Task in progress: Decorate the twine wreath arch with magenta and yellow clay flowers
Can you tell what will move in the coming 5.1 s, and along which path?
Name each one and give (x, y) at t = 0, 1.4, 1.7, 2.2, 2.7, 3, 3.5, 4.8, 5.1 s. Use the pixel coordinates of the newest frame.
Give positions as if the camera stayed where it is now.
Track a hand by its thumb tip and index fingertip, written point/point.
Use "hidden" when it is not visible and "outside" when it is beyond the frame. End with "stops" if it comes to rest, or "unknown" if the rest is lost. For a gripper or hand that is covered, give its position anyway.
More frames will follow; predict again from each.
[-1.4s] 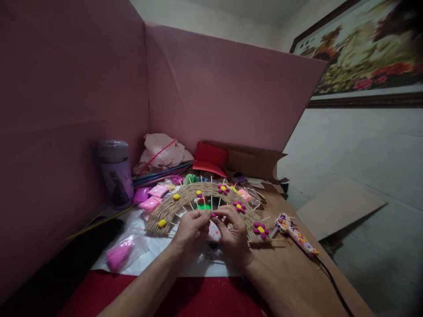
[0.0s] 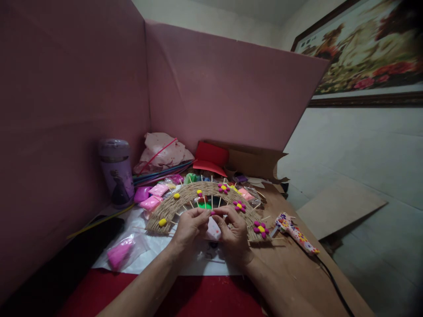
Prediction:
magenta clay petal: (212, 212) (210, 195) (204, 193) (202, 194) (202, 195) (203, 194) (202, 194) (203, 195) hidden
left hand: (213, 209)/(209, 218) (196, 212)/(202, 205) (193, 216)/(198, 214) stops
right hand: (216, 215)/(212, 214) (212, 194)/(211, 196) (207, 190)/(206, 193) (204, 190)/(204, 194) (206, 192)/(204, 193) (210, 198)/(204, 194) (209, 200)/(203, 194) (206, 198)/(203, 196) (201, 196)/(202, 197)

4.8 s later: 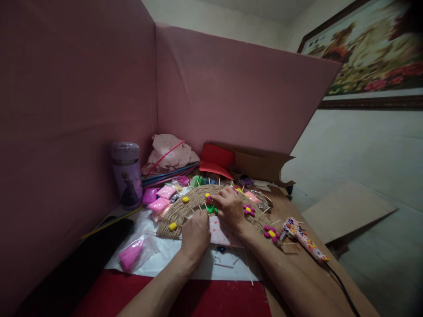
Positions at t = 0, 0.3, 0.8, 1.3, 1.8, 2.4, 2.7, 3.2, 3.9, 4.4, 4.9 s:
small lump of magenta clay: hidden hidden hidden hidden hidden hidden hidden hidden (210, 214) (218, 217) (219, 219)
left hand: (202, 222)/(208, 218) (203, 220)/(208, 219) (204, 220)/(207, 220) (203, 220)/(208, 220) (202, 222)/(208, 220) (204, 220)/(208, 220) (203, 221)/(208, 220) (204, 221)/(208, 220) (200, 192)/(215, 200) (224, 214)/(220, 220) (225, 214)/(220, 224)
right hand: (214, 201)/(210, 198) (208, 199)/(209, 199) (209, 194)/(212, 196) (208, 190)/(212, 190) (213, 189)/(215, 190) (214, 193)/(215, 193) (212, 193)/(214, 193) (215, 193)/(217, 190) (221, 221)/(216, 212) (224, 220)/(220, 217) (226, 219)/(223, 218)

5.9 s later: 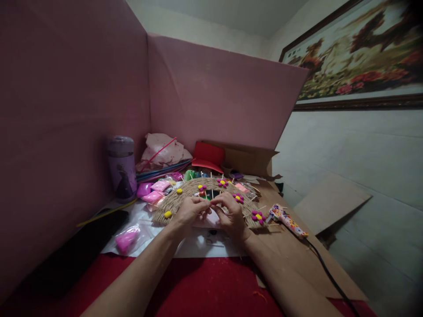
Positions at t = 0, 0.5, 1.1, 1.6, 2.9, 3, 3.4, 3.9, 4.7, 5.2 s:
magenta clay petal: (211, 203) (220, 197) (213, 202) stops
left hand: (213, 204)/(211, 210) (206, 195)/(205, 197) (214, 200)/(210, 204) (214, 200)/(211, 208) (214, 200)/(209, 209) (214, 200)/(209, 209) (214, 202)/(209, 208) (215, 203)/(209, 210) (215, 201)/(209, 209) (214, 199)/(209, 209)
right hand: (213, 205)/(211, 206) (221, 198)/(219, 198) (213, 205)/(213, 204) stops

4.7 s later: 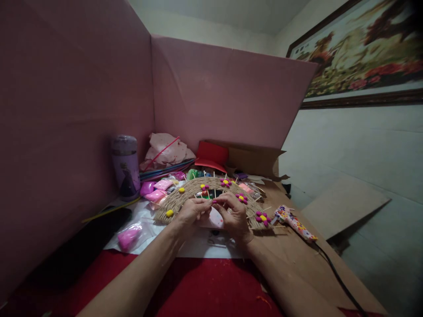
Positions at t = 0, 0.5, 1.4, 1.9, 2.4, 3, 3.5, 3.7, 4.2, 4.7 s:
magenta clay petal: (213, 202) (213, 202) (213, 202) (212, 202) (212, 203) (212, 203) (212, 203) (211, 203) (208, 178) (205, 184)
left hand: (216, 200)/(210, 208) (216, 198)/(210, 208) (215, 198)/(209, 208) (215, 201)/(210, 209) (214, 197)/(208, 209) (215, 200)/(210, 208) (215, 201)/(210, 208) (214, 199)/(209, 208) (202, 201)/(205, 207) (201, 204)/(204, 209)
right hand: (214, 203)/(214, 203) (215, 203)/(214, 203) (216, 203)/(214, 203) (215, 204)/(213, 204) (215, 204)/(213, 204) (215, 204)/(213, 204) (214, 204)/(213, 204) (215, 205)/(213, 205) (208, 179)/(208, 179) (205, 183)/(203, 183)

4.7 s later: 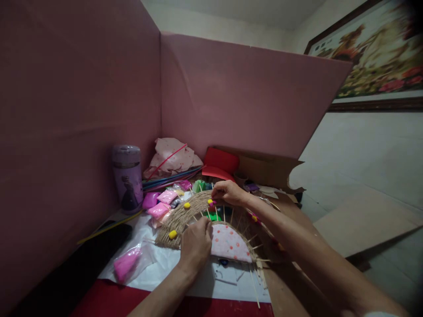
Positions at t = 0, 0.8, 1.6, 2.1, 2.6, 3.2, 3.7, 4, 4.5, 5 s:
left hand: (209, 225)/(212, 229) (209, 224)/(212, 230) (209, 225)/(212, 230) (209, 225)/(212, 230) (209, 224)/(211, 231) (209, 224)/(212, 229) (204, 214)/(207, 218) (206, 216)/(208, 215) (206, 220)/(209, 221) unknown
right hand: (214, 197)/(211, 198) (220, 196)/(211, 196) (223, 200)/(212, 201) (222, 199)/(212, 200) (219, 201)/(211, 198) (218, 200)/(211, 198) (228, 219)/(223, 216) (225, 205)/(218, 204) (217, 202)/(214, 202) (219, 223)/(214, 224)

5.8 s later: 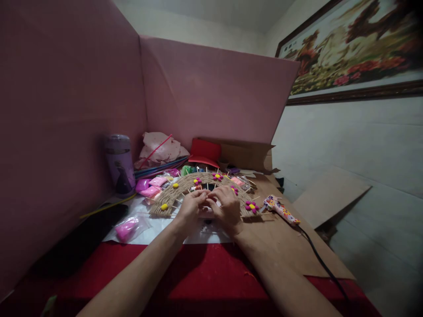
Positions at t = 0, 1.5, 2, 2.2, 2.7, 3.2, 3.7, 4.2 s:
left hand: (210, 193)/(211, 194) (216, 200)/(214, 205) (215, 205)/(213, 211) (216, 206)/(214, 214) (219, 212)/(220, 219) (218, 215)/(220, 222) (214, 215)/(216, 220) (214, 215)/(215, 223)
right hand: (207, 198)/(208, 200) (260, 261)/(255, 264) (239, 233)/(234, 236) (238, 211)/(239, 217) (250, 175)/(246, 178) (239, 174)/(240, 180) (248, 179)/(248, 180) (256, 183)/(257, 187)

